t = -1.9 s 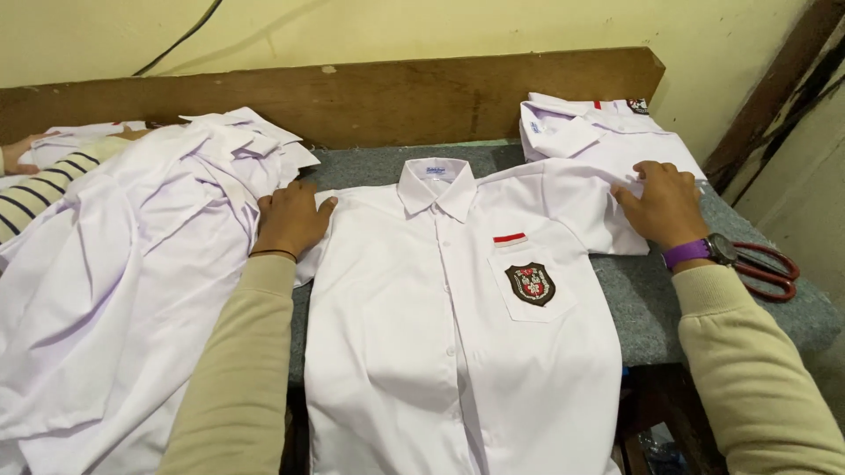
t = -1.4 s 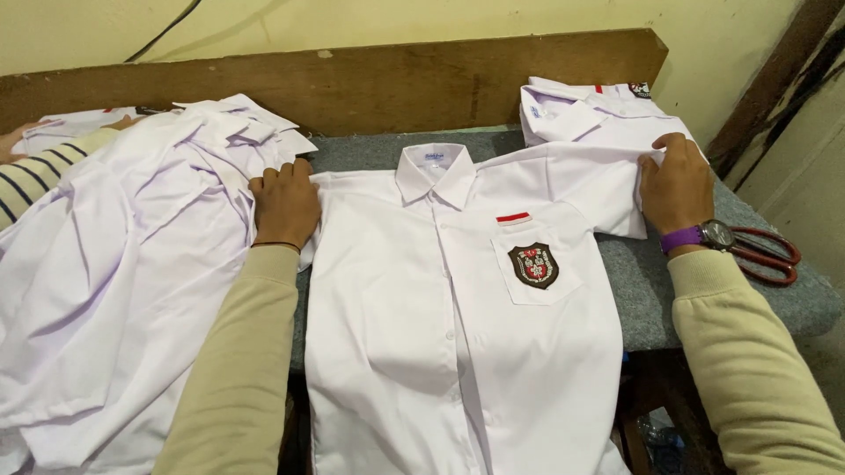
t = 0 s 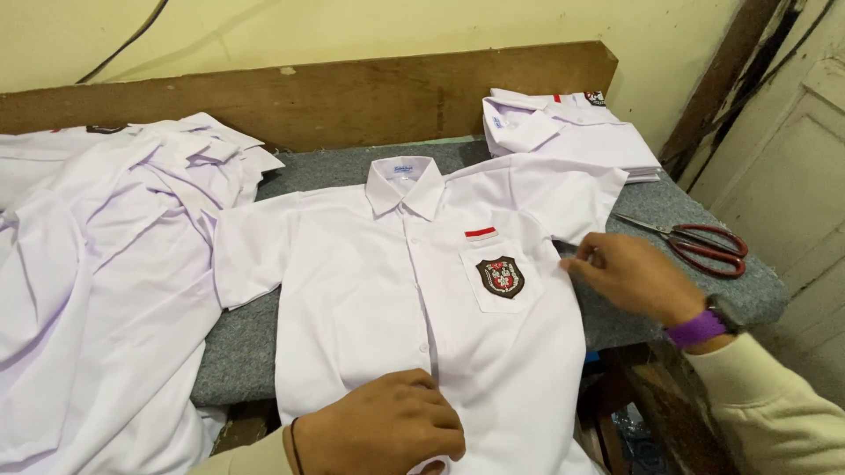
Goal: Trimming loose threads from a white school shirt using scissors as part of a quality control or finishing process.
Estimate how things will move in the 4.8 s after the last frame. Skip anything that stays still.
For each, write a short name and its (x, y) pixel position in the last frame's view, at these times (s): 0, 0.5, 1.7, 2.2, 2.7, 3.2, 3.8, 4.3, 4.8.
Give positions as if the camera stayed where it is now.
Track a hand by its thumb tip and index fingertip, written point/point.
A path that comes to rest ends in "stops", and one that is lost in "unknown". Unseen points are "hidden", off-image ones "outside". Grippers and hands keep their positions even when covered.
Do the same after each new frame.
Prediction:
red-handled scissors: (684, 241) (678, 237) (579, 249) (576, 245) (569, 249) (585, 239) (528, 250) (529, 252) (516, 258)
left hand: (444, 453)/(443, 449) (444, 366)/(446, 381) (500, 241)/(506, 246) (501, 226)/(499, 230) (508, 201)/(513, 204) (536, 286)/(559, 273) (482, 304)/(470, 233) (473, 301)/(465, 279) (465, 314)/(461, 310)
right hand: (564, 264)/(581, 269) (688, 255)/(684, 240) (585, 263)/(578, 244) (586, 259)/(577, 236) (578, 261)/(570, 237) (588, 252)/(571, 238) (533, 268)/(529, 233) (536, 271)/(530, 234) (525, 276)/(517, 241)

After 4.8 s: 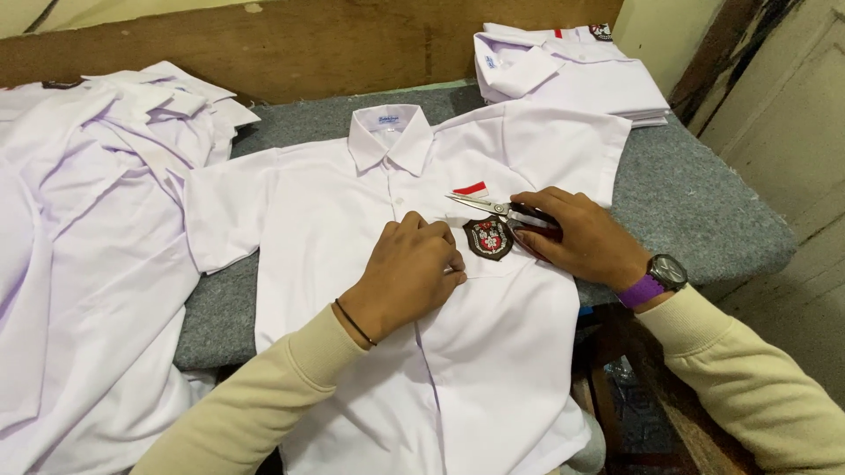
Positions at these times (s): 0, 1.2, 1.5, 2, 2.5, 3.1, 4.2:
red-handled scissors: (510, 214) (513, 210) (512, 212) (511, 212) (510, 216) (588, 205) (604, 209)
left hand: (456, 275)/(452, 270) (459, 259)/(453, 264) (453, 269)/(448, 273) (468, 284)/(456, 285) (435, 366)/(479, 357) (399, 307)/(420, 288) (403, 250)/(396, 246)
right hand: (520, 233)/(512, 196) (521, 232)/(513, 193) (520, 232)/(514, 194) (520, 231)/(513, 193) (520, 237)/(510, 203) (614, 219)/(591, 195) (413, 239)/(425, 243)

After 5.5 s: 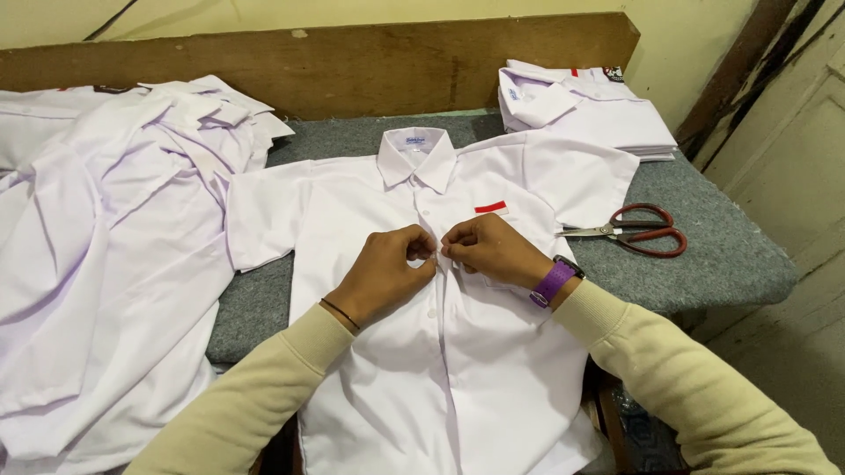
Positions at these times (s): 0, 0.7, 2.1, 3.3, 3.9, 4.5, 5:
red-handled scissors: (623, 231) (623, 231) (623, 231) (623, 231) (633, 240) (667, 249) (518, 271)
left hand: (437, 261)/(432, 254) (429, 251)/(427, 248) (437, 249)/(436, 251) (440, 258)/(438, 246) (431, 252)/(436, 248) (427, 251)/(434, 246) (427, 250)/(434, 230)
right hand: (449, 253)/(443, 255) (447, 250)/(444, 250) (446, 244)/(441, 245) (453, 254)/(442, 248) (660, 257)/(641, 232) (676, 269)/(664, 251) (506, 253)/(525, 305)

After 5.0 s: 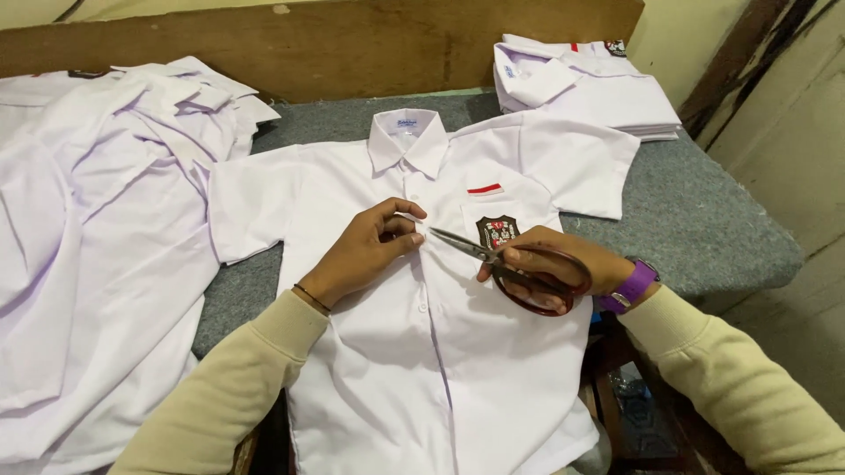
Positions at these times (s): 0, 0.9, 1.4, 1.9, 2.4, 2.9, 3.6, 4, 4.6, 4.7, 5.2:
red-handled scissors: (508, 264) (505, 270) (504, 270) (501, 269) (501, 270) (502, 271) (501, 270) (501, 270) (499, 267) (501, 267) (485, 267)
right hand: (497, 243)/(518, 298) (484, 253)/(518, 305) (482, 255)/(515, 305) (483, 255)/(513, 302) (487, 255)/(513, 301) (486, 255)/(513, 302) (484, 260)/(512, 305) (488, 256)/(509, 301) (487, 252)/(505, 302) (485, 244)/(504, 302) (491, 236)/(461, 282)

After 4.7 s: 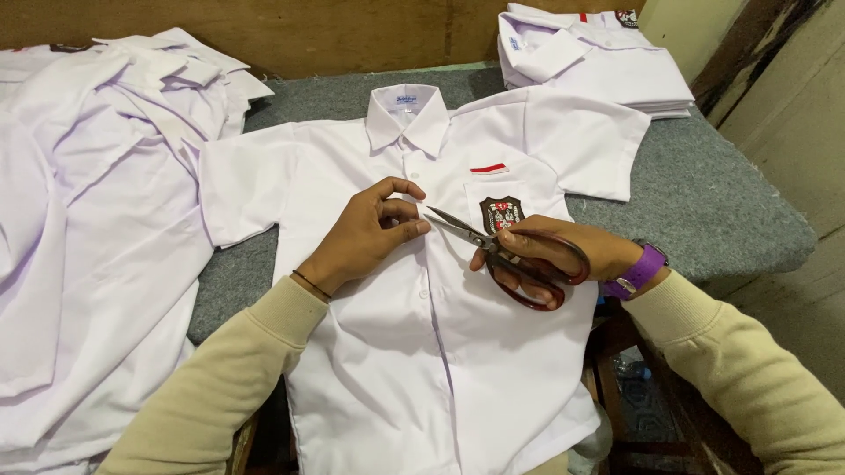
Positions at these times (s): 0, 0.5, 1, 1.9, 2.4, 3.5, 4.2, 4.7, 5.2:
red-handled scissors: (506, 251) (489, 250) (479, 245) (481, 249) (481, 249) (499, 236) (497, 243) (492, 239) (478, 238)
left hand: (424, 228)/(423, 200) (421, 224)/(422, 195) (419, 225)/(419, 186) (419, 226)/(416, 186) (418, 227)/(418, 186) (424, 227)/(421, 197) (419, 226)/(423, 220) (417, 214)/(417, 217) (418, 213)/(416, 218)
right hand: (488, 226)/(507, 287) (493, 218)/(462, 266) (478, 212)/(453, 264) (468, 198)/(488, 279) (473, 217)/(458, 268) (509, 256)/(493, 216) (510, 267)/(494, 228) (507, 263)/(495, 224) (489, 260)/(476, 221)

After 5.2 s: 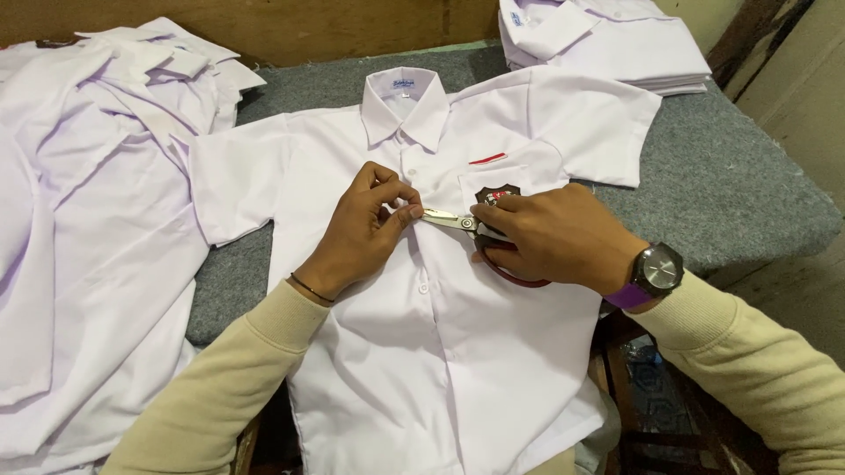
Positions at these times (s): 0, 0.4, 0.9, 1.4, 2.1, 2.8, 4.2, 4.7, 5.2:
red-handled scissors: (482, 230) (469, 230) (466, 230) (485, 212) (501, 209) (494, 225) stops
left hand: (418, 205)/(416, 211) (415, 207)/(414, 215) (416, 208)/(415, 217) (349, 174)/(349, 181) (381, 221)/(382, 196) (419, 213)/(403, 183) stops
right hand: (493, 253)/(479, 212) (480, 250)/(462, 212) (476, 251)/(461, 217) (498, 239)/(478, 194) (514, 233)/(501, 190) (506, 246)/(481, 207) (509, 251)/(486, 213) stops

